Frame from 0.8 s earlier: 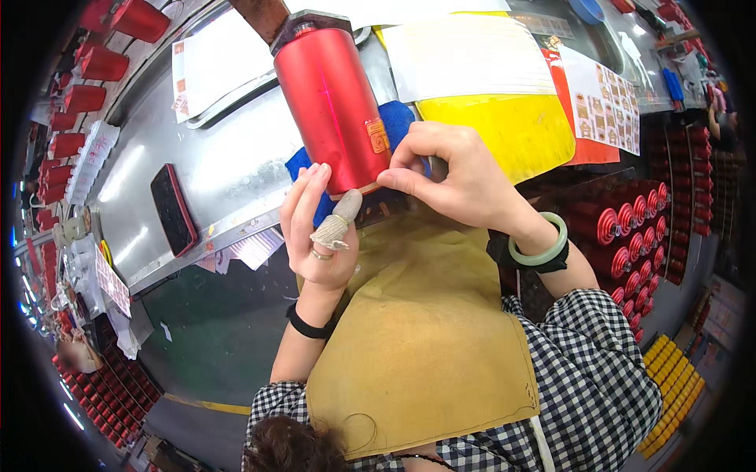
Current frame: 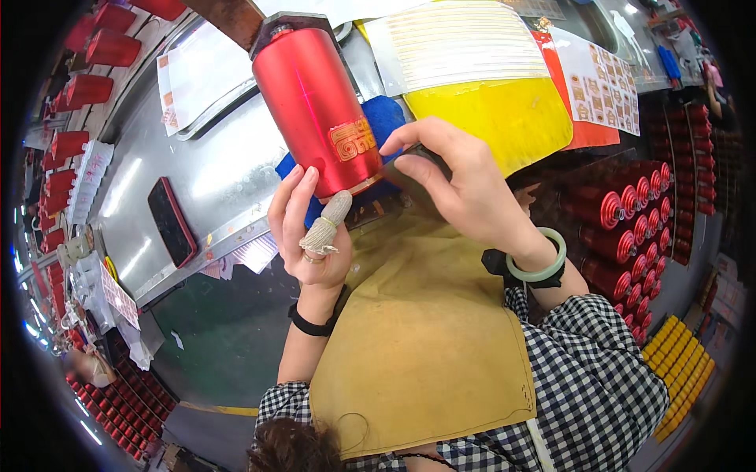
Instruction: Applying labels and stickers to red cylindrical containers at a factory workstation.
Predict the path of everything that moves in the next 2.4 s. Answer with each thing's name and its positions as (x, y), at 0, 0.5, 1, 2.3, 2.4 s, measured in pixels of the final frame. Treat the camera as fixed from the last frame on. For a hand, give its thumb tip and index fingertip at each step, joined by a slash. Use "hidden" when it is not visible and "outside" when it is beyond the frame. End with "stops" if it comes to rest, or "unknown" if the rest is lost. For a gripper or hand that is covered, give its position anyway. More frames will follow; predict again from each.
left hand: (335, 192)/(312, 174) (335, 194)/(317, 177) (339, 192)/(341, 183) (341, 205)/(346, 185) (346, 204)/(343, 181)
right hand: (404, 160)/(401, 149) (375, 181)/(388, 162) (387, 168)/(395, 158) (415, 156)/(418, 144) (415, 156)/(417, 144)

